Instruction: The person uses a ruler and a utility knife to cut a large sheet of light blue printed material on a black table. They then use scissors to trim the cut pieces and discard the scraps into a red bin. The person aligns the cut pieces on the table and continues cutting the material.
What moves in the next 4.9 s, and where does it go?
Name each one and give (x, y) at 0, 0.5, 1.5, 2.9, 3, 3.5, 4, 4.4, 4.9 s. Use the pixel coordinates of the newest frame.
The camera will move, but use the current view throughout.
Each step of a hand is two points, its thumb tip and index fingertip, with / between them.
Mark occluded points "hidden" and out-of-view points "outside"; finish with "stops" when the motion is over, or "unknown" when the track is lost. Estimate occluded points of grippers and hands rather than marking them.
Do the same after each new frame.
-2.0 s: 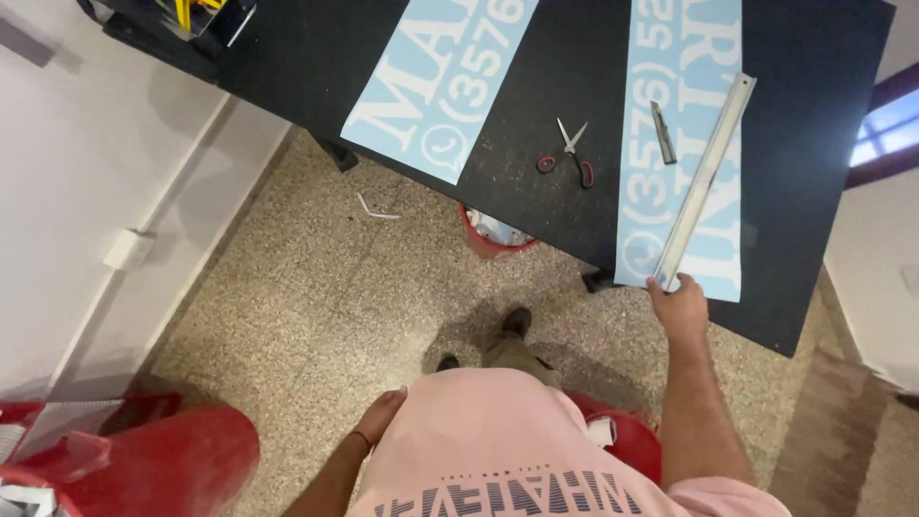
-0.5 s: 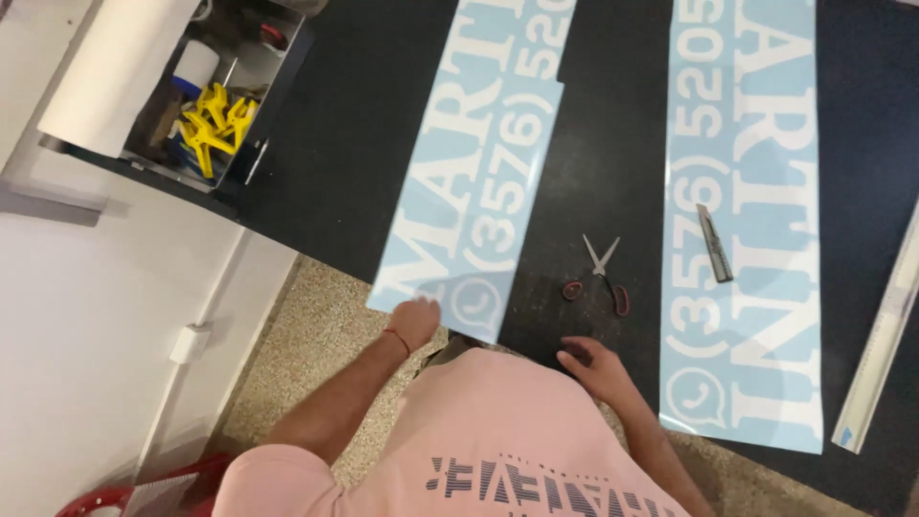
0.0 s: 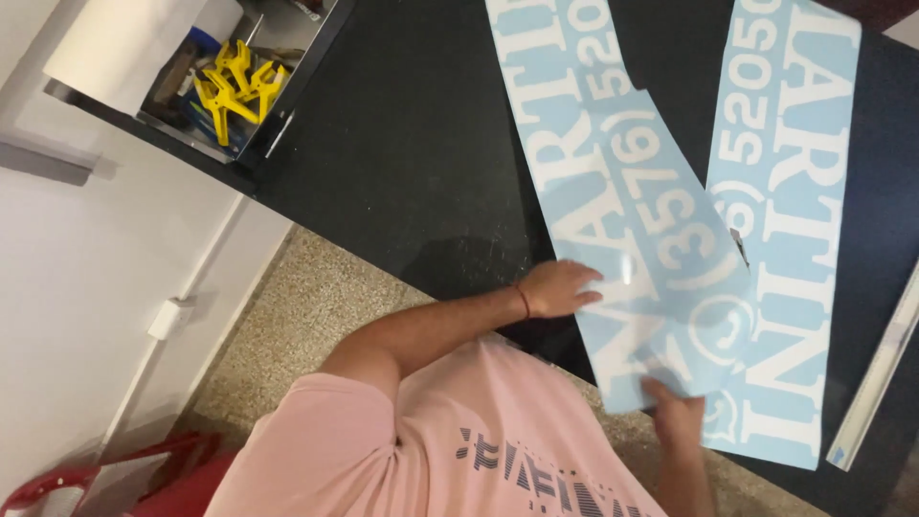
light blue lettered sheet with stepped edge: (586, 122) (623, 240) (563, 242) (619, 234) (618, 239) (598, 247) (532, 289) (528, 273) (524, 267)
light blue lettered sheet: (780, 180) (780, 180) (780, 180) (780, 180) (780, 180) (780, 180) (780, 180) (618, 158) (612, 148)
scissors with red and black handles: hidden hidden hidden (810, 281) (857, 289) outside stops
grey utility knife: (738, 244) (738, 244) (738, 244) (844, 270) (897, 276) outside stops
left hand: (602, 295)/(603, 276) (573, 321)/(583, 278) (626, 307)/(647, 273) (646, 355)/(635, 334) (653, 365)/(640, 344) (685, 417)/(655, 375) (693, 473)/(677, 407) (628, 378)/(588, 335) (635, 381)/(596, 335)
right hand: (644, 381)/(668, 360) (852, 479)/(867, 464) (728, 307)/(715, 285) (784, 289)/(792, 289) (829, 292)/(838, 292) (824, 298)/(846, 291) (741, 339)/(750, 291) (772, 294)/(757, 232) (756, 272)/(754, 208)

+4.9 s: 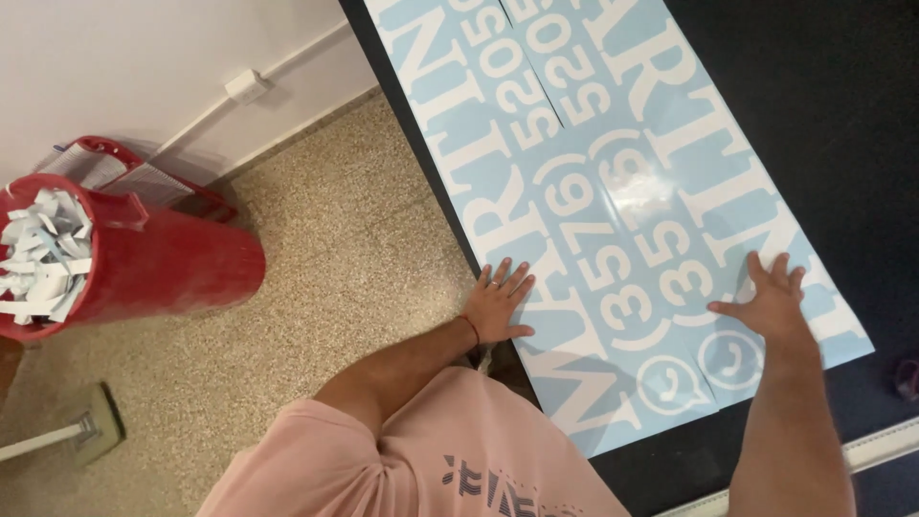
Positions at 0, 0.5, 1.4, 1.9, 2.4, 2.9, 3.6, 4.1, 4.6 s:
light blue lettered sheet: (653, 98) (640, 99) (660, 118) (692, 169) (642, 110) stops
right hand: (711, 309)/(758, 252) (715, 306)/(763, 252) (726, 310)/(770, 258) (761, 317)/(810, 292) (672, 396)/(720, 388) (676, 393)/(717, 380) (684, 393)/(714, 381) (688, 395)/(707, 384) (688, 397)/(705, 386)

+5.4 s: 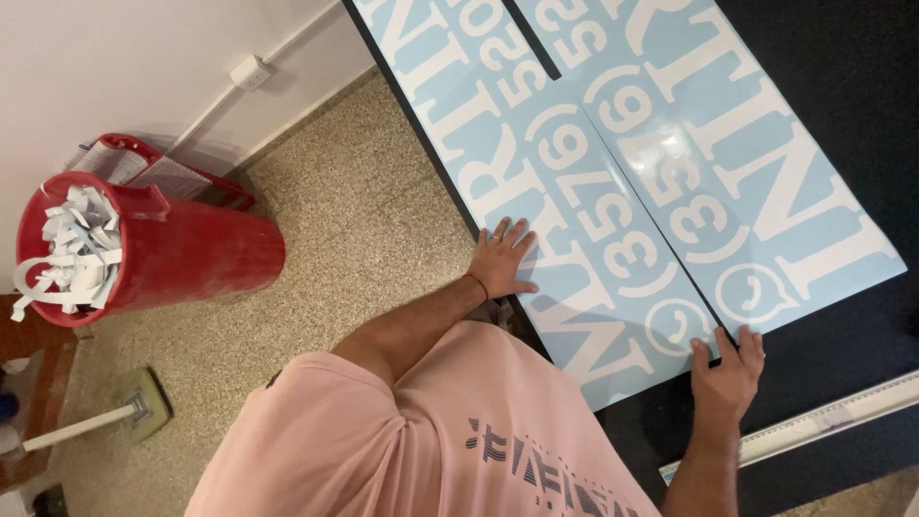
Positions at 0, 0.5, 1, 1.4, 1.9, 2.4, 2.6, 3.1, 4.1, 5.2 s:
light blue lettered sheet with stepped edge: (505, 126) (506, 123) (516, 143) (515, 126) (511, 120) (511, 120) (511, 120) (524, 154) (518, 128) (524, 131)
light blue lettered sheet: (632, 50) (632, 50) (632, 50) (632, 50) (632, 50) (632, 50) (678, 142) (658, 103) (651, 58) (649, 32)
left hand: (534, 290)/(532, 233) (534, 289)/(531, 234) (534, 290)/(531, 235) (534, 294)/(531, 238) (534, 293)/(530, 237) (534, 294)/(530, 236) (539, 285)/(528, 236) (570, 117)/(584, 109) (573, 110)/(586, 98) (581, 109)/(597, 97)
right hand: (698, 343)/(719, 331) (696, 342)/(718, 328) (694, 339)/(715, 330) (725, 333)/(748, 323) (741, 327)/(771, 312) (720, 327)/(770, 309) (717, 333)/(768, 312) (711, 335)/(743, 323) (720, 331)/(755, 311) (725, 335)/(738, 335)

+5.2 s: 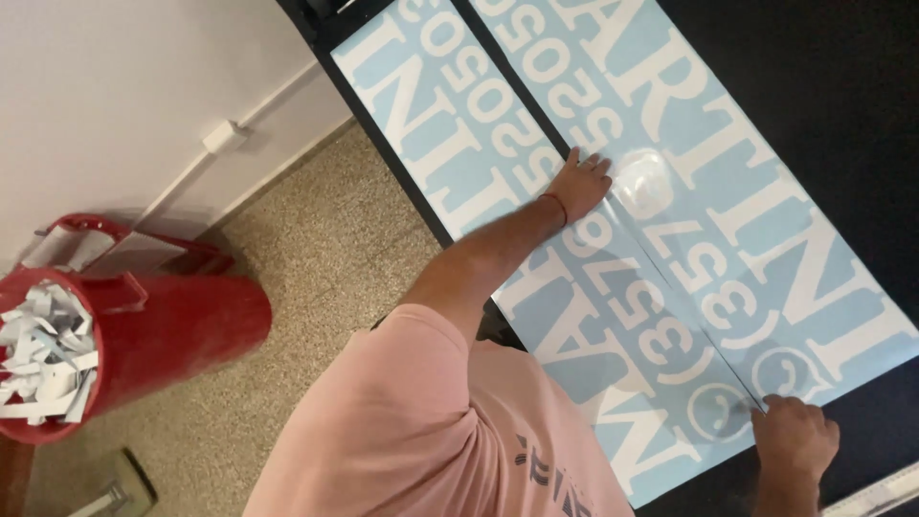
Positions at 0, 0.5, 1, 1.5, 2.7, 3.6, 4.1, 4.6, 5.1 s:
light blue lettered sheet with stepped edge: (538, 218) (520, 207) stops
light blue lettered sheet: (661, 129) (637, 145) stops
left hand: (592, 193)/(607, 180) (533, 261)/(538, 249) (472, 298)/(474, 285) (509, 198)/(510, 193) (499, 230)/(497, 235) (501, 243)/(499, 244) (507, 250)/(504, 246) (516, 248)/(515, 245) (575, 203)/(593, 190)
right hand: (756, 408)/(769, 408) (642, 422)/(647, 422) (632, 416)/(643, 416) (675, 437)/(690, 442) (724, 405)/(734, 413) (701, 418)/(711, 423) (698, 435)/(711, 438) (722, 416)/(739, 415) (731, 398)/(752, 390)

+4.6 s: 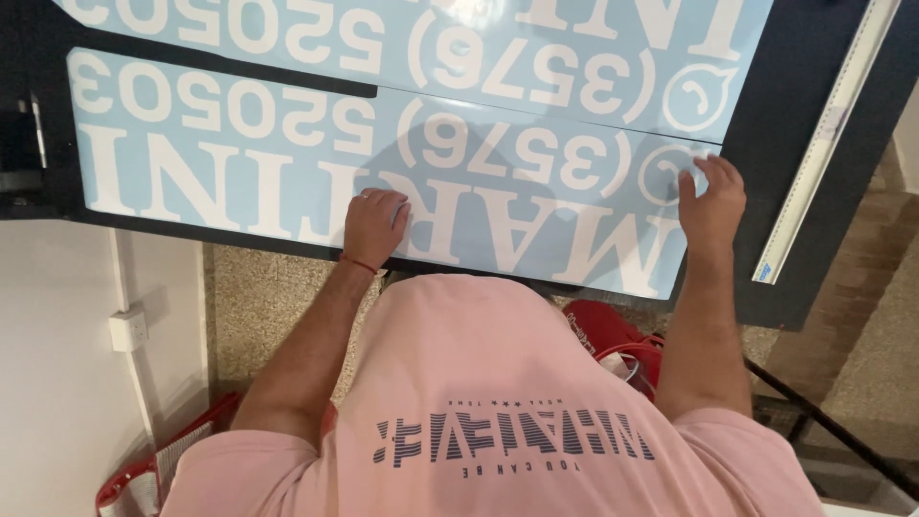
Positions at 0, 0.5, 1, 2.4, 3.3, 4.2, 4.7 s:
light blue lettered sheet: (405, 29) (405, 29) (407, 19) outside stops
left hand: (408, 203)/(405, 200) (417, 114)/(418, 88) (416, 113)/(416, 87) (409, 131)/(406, 109) (139, 163)/(128, 146) (254, 236)/(252, 220) (277, 242)/(273, 225)
right hand: (684, 172)/(696, 159) (680, 149)/(691, 127) (679, 150)/(689, 129) (686, 142)/(694, 126) (468, 164)/(473, 146) (486, 183)/(490, 169) (512, 202)/(518, 188)

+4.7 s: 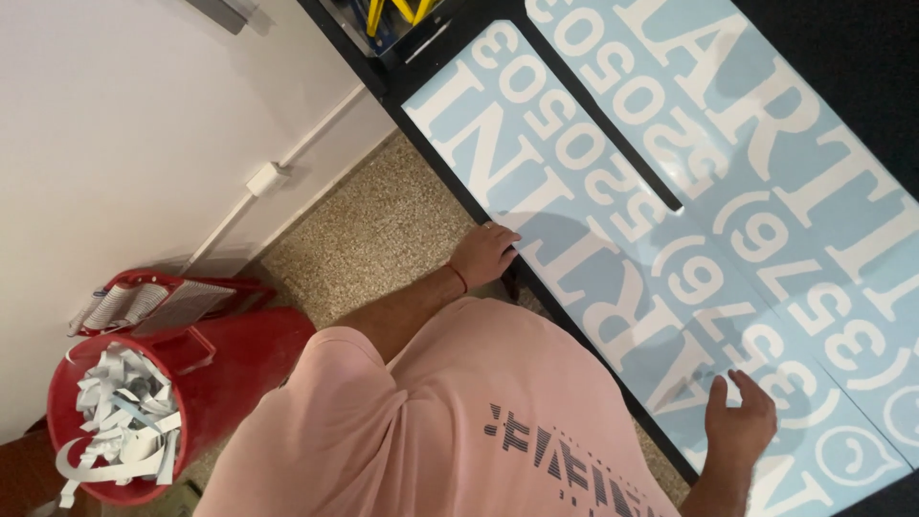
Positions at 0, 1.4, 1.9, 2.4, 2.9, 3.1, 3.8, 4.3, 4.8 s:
left hand: (516, 252)/(518, 237) (557, 279)/(563, 265) (550, 280)/(557, 264) (537, 266)/(534, 256) (512, 250)/(473, 202) (509, 249)/(472, 202) (510, 250)/(476, 247) (621, 242)/(611, 217) (571, 219)/(554, 178)
right hand: (722, 379)/(732, 372) (741, 463)/(768, 473) (741, 466)/(768, 475) (764, 514)/outside outside outside outside (808, 468)/outside (803, 469)/(840, 507)

